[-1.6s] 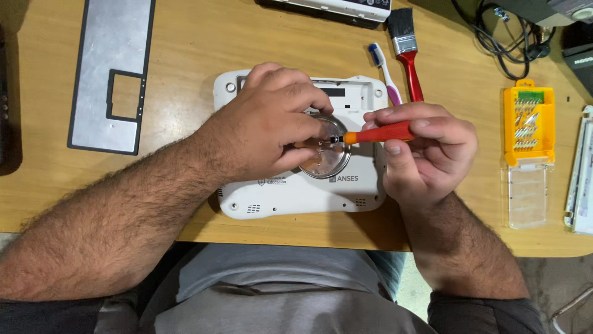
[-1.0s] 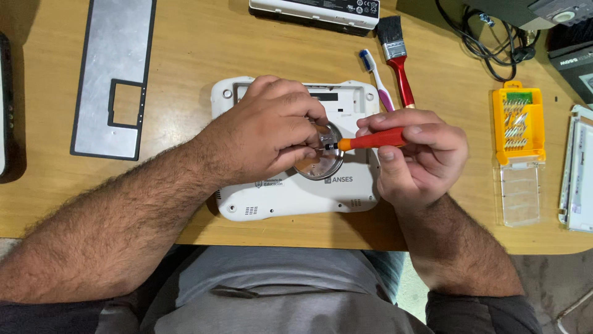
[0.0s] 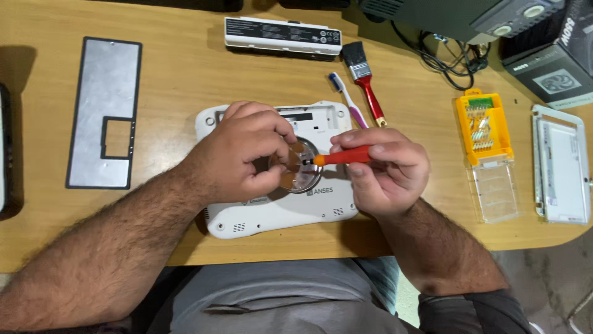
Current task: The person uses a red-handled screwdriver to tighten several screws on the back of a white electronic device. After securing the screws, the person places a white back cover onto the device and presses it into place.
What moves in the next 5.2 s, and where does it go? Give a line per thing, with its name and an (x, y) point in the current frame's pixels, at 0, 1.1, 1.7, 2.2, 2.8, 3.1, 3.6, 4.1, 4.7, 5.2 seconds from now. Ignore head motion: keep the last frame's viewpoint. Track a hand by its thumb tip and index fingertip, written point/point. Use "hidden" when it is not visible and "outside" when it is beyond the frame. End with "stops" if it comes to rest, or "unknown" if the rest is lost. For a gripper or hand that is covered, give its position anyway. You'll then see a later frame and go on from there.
red-handled screwdriver: (341, 158) (341, 170) (338, 173) (345, 168) (339, 170) (338, 173) (332, 178) (330, 177) (329, 179) (327, 183)
left hand: (279, 164)/(281, 165) (294, 168)/(291, 165) (290, 167)/(289, 165) (291, 170)/(299, 158) (297, 169)/(292, 167) (299, 169)/(289, 168) (299, 171)/(290, 167) (300, 176)/(294, 169) (298, 174)/(292, 171) (299, 188)/(298, 165)
right hand: (356, 165)/(377, 154) (355, 179)/(375, 173) (348, 186)/(373, 179) (360, 180)/(388, 170) (355, 184)/(372, 174) (350, 188)/(363, 181) (343, 197)/(350, 188) (343, 193)/(346, 177) (341, 195)/(347, 177) (337, 195)/(347, 178)

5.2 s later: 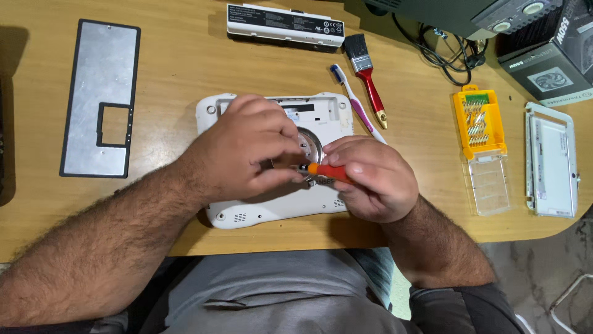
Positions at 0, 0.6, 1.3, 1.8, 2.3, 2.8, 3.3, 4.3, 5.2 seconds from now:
red-handled screwdriver: (331, 172) (317, 237) (277, 224) (270, 220) (258, 225) (262, 227) (263, 220) stops
left hand: (301, 178)/(300, 155) (225, 59)/(222, 71) (256, 79)/(231, 90) unknown
right hand: (340, 184)/(352, 166) (328, 253)/(353, 249) (284, 233)/(288, 230) (281, 223)/(273, 217) (268, 225)/(275, 237) (252, 253)/(264, 235) (255, 240)/(265, 233) (257, 247)/(259, 229) (258, 242)/(260, 229)

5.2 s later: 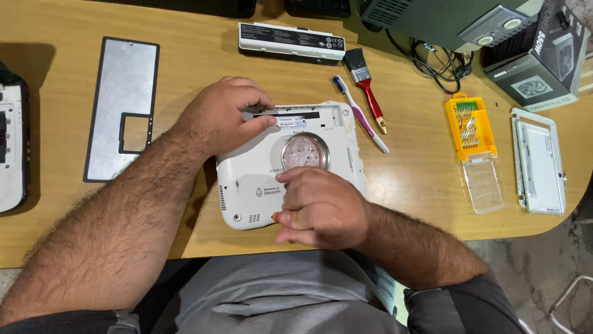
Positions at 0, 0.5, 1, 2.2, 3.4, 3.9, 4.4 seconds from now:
red-handled screwdriver: (280, 217) (282, 219) (279, 222) (356, 163) (384, 120) (356, 156) (355, 162)
white netbook: (289, 165) (289, 165) (289, 166) (290, 164) (292, 191) stops
round metal screw dish: (305, 155) (305, 155) (305, 155) (305, 155) (305, 155) (305, 155) (308, 193)
left hand: (271, 119)/(272, 110) (272, 119)/(272, 110) (272, 119)/(271, 110) (272, 120)/(271, 113) (247, 142)/(282, 139) (262, 149)/(289, 145) (289, 223)/(327, 156)
right hand: (275, 236)/(278, 223) (279, 225)/(273, 225) (273, 231)/(275, 228) (370, 171)/(394, 158) (397, 121)/(421, 112) (366, 163)/(372, 141) (361, 165)/(368, 148)

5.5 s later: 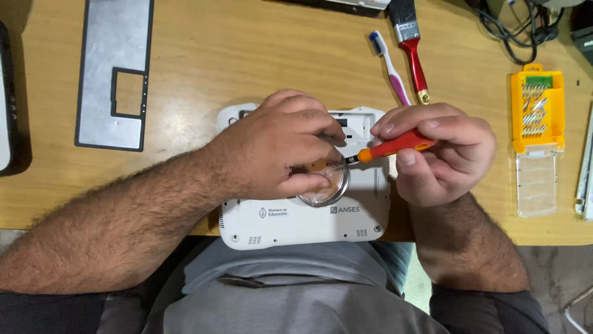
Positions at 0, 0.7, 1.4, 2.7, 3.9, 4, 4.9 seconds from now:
red-handled screwdriver: (389, 148) (384, 151) (380, 166) (424, 122) (362, 119) (359, 119) (350, 123)
left hand: (329, 185)/(334, 162) (326, 165)/(328, 165) (326, 161)/(325, 159) (310, 120)/(322, 101) (269, 76)/(288, 75) (268, 75)/(289, 75) (275, 84)/(290, 84)
right hand: (408, 148)/(431, 128) (400, 155)/(425, 134) (384, 178)/(421, 164) (427, 129)/(464, 109) (368, 125)/(386, 104) (367, 125)/(381, 104) (351, 129)/(364, 110)

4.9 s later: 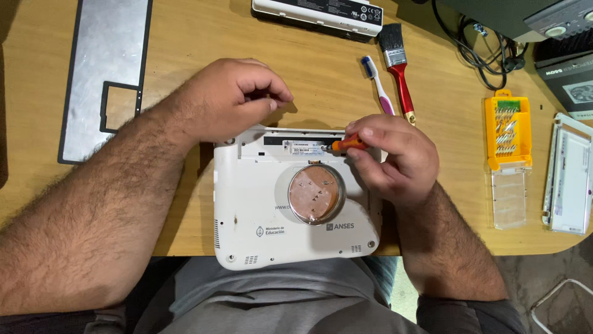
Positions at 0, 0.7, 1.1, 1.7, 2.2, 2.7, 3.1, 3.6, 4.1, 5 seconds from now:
red-handled screwdriver: (348, 144) (384, 130) (388, 134) (375, 145) (373, 146) (358, 143) (351, 143) (344, 145) (348, 144) (343, 147)
white netbook: (296, 197) (303, 206) (306, 206) (304, 206) (306, 205) (299, 201) (297, 199) stops
left hand: (274, 103)/(289, 104) (325, 149)/(328, 139) (330, 138)/(324, 133) (320, 146)/(316, 140) (326, 152)/(324, 139) (299, 121)/(293, 118) (298, 119)/(293, 119) (293, 118)/(300, 119) stops
right hand: (348, 149)/(363, 132) (393, 137)/(416, 117) (394, 139)/(420, 119) (369, 153)/(391, 136) (374, 155)/(402, 135) (355, 152)/(372, 133) (348, 150)/(363, 132) (352, 153)/(357, 138) (336, 151)/(372, 149) (353, 149)/(364, 154)

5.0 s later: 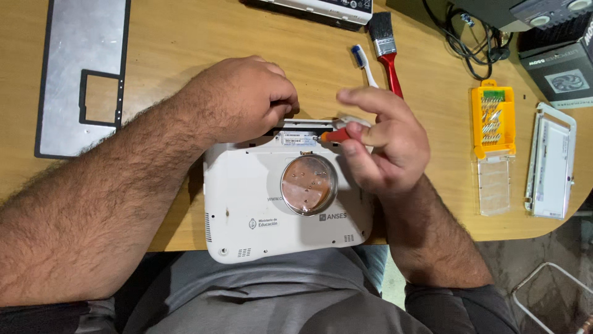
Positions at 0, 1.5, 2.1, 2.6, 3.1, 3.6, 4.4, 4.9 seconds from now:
red-handled screwdriver: (338, 135) (344, 132) (343, 132) (342, 129) (337, 136) (338, 133) (385, 152) (356, 175)
right hand: (348, 138)/(360, 142) (332, 140)/(366, 137) (331, 135)/(364, 140) (343, 130)/(362, 131) (325, 142)/(338, 138) (327, 135)/(342, 135) (406, 151)/(421, 133) (368, 180)/(375, 163)

